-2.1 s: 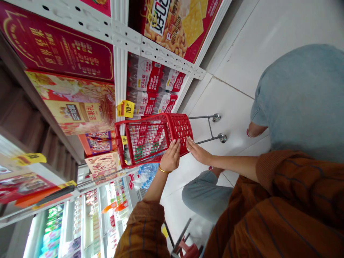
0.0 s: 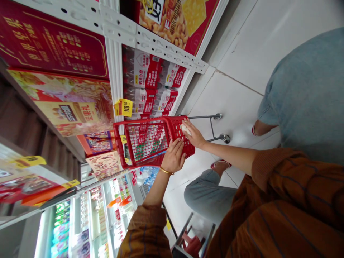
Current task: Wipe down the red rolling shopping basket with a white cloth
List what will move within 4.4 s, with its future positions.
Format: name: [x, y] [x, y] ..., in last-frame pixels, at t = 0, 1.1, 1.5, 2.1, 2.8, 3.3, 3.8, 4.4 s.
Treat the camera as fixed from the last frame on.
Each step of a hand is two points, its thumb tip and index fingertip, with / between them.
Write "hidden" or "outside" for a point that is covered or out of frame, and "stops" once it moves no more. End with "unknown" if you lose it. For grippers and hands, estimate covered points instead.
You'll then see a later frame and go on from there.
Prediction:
small red shopping cart: [161, 140] [161, 138] [162, 139] [161, 139] [159, 140] [156, 142] [155, 142] [151, 145]
white cloth: [185, 128] [182, 127] [186, 137] [179, 125] [184, 151] [176, 150] stops
left hand: [185, 154]/[187, 143] [183, 152]/[187, 144] [183, 153]/[187, 145] [182, 155]/[184, 146] [181, 155]/[179, 144] [181, 163]/[172, 149] stops
right hand: [184, 132]/[181, 121] [184, 131]/[178, 122] [191, 146]/[183, 139] [180, 131]/[174, 121] [189, 159]/[181, 155] [183, 157]/[173, 159] [182, 151]/[174, 156] [184, 158]/[175, 157]

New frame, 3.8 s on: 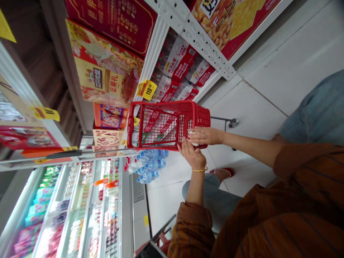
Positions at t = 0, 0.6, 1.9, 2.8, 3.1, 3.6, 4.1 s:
small red shopping cart: [174, 126] [170, 127] [164, 134] [171, 136] stops
white cloth: [192, 136] [191, 139] [200, 116] [211, 134] [210, 143] [206, 150] [203, 150]
left hand: [197, 150]/[189, 138] [198, 151]/[187, 138] [198, 141]/[195, 136] [203, 157]/[204, 151] [199, 163]/[200, 156] [204, 157]/[200, 148] [202, 156]/[201, 150]
right hand: [198, 142]/[189, 144] [198, 149]/[188, 147] [201, 115]/[194, 117] [215, 134]/[204, 135] [215, 143]/[203, 142] [209, 153]/[198, 150] [208, 151]/[199, 153]

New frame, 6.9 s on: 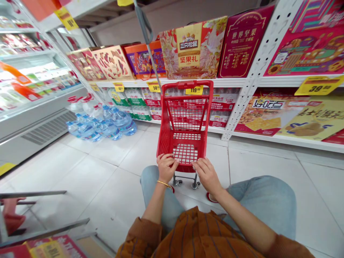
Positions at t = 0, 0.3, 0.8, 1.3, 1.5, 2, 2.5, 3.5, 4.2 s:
small red shopping cart: [185, 133] [189, 130] [194, 124] [192, 122] [192, 123] [192, 122] [195, 124] [205, 124] [211, 124]
white cloth: [196, 166] [187, 165] [185, 157] [188, 157] [190, 156] [192, 152] [201, 152] [196, 154] [199, 151]
left hand: [179, 159]/[178, 165] [171, 151]/[172, 159] [180, 150]/[183, 147] [183, 155]/[187, 151] [182, 155]/[188, 152] [183, 154]/[188, 152] [189, 156]/[191, 149] [192, 156]/[199, 148] [195, 155]/[202, 147]
right hand: [197, 169]/[191, 163] [189, 168]/[183, 162] [188, 163]/[181, 159] [192, 161]/[184, 159] [195, 159]/[186, 157] [195, 156]/[188, 152] [198, 157]/[200, 150] [190, 162]/[195, 156] [191, 157]/[199, 149]

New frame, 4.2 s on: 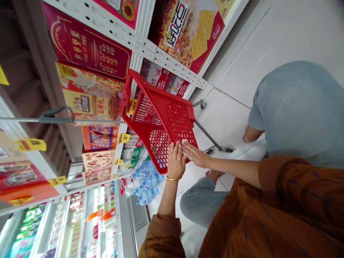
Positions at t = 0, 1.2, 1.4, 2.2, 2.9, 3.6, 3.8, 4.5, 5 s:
small red shopping cart: [162, 123] [163, 121] [163, 121] [163, 120] [163, 116] [164, 117] [160, 118] [153, 133] [156, 130]
white cloth: [185, 145] [182, 134] [181, 133] [180, 136] [190, 131] [187, 140] [189, 148] [181, 153] [178, 148]
left hand: [184, 155]/[181, 144] [185, 155]/[179, 143] [184, 156]/[178, 144] [187, 156]/[179, 143] [189, 157]/[187, 144] [186, 152]/[188, 145] [183, 152]/[186, 142] [166, 160]/[166, 159] [165, 162]/[165, 159]
right hand: [188, 155]/[182, 148] [180, 133]/[177, 127] [176, 138]/[175, 127] [183, 141]/[175, 135] [187, 135]/[187, 129] [192, 145]/[182, 137] [197, 151]/[184, 147] [189, 153]/[177, 155] [183, 147]/[175, 153]

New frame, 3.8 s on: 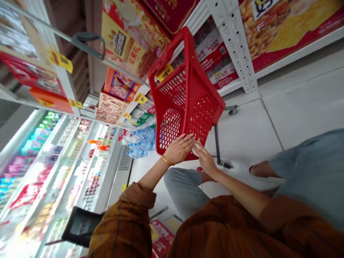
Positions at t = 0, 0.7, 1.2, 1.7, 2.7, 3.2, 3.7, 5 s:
small red shopping cart: [187, 104] [171, 114] [175, 114] [191, 105] [184, 109] [172, 111] stops
white cloth: [196, 148] [186, 147] [185, 140] [195, 129] [189, 128] [174, 123] [171, 121] [175, 120]
left hand: [189, 149]/[197, 142] [170, 146]/[169, 143] [167, 145]/[168, 142] [173, 128]/[175, 125] [170, 127]/[169, 123] [164, 123]/[162, 119] [165, 120]/[161, 115] [166, 120]/[162, 115]
right hand: [201, 154]/[192, 144] [192, 150]/[181, 146] [190, 142]/[180, 143] [200, 129]/[190, 130] [194, 129]/[186, 131] [178, 125]/[172, 126] [175, 122]/[168, 124] [176, 123]/[174, 123]

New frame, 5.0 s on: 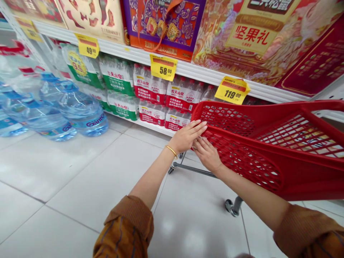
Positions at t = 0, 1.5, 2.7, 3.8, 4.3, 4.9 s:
small red shopping cart: [259, 145] [262, 148] [264, 146] [266, 149] [265, 149] [268, 151]
white cloth: [197, 145] [209, 162] [238, 151] [241, 160] [229, 170] [260, 165]
left hand: [195, 136]/[209, 127] [205, 143]/[219, 140] [203, 152]/[217, 150] [217, 154]/[232, 152] [218, 155]/[231, 152] [225, 160]/[240, 158]
right hand: [195, 150]/[189, 146] [212, 168]/[204, 164] [231, 161]/[224, 156] [238, 165]/[232, 161] [231, 177]/[223, 171] [255, 170]/[248, 165]

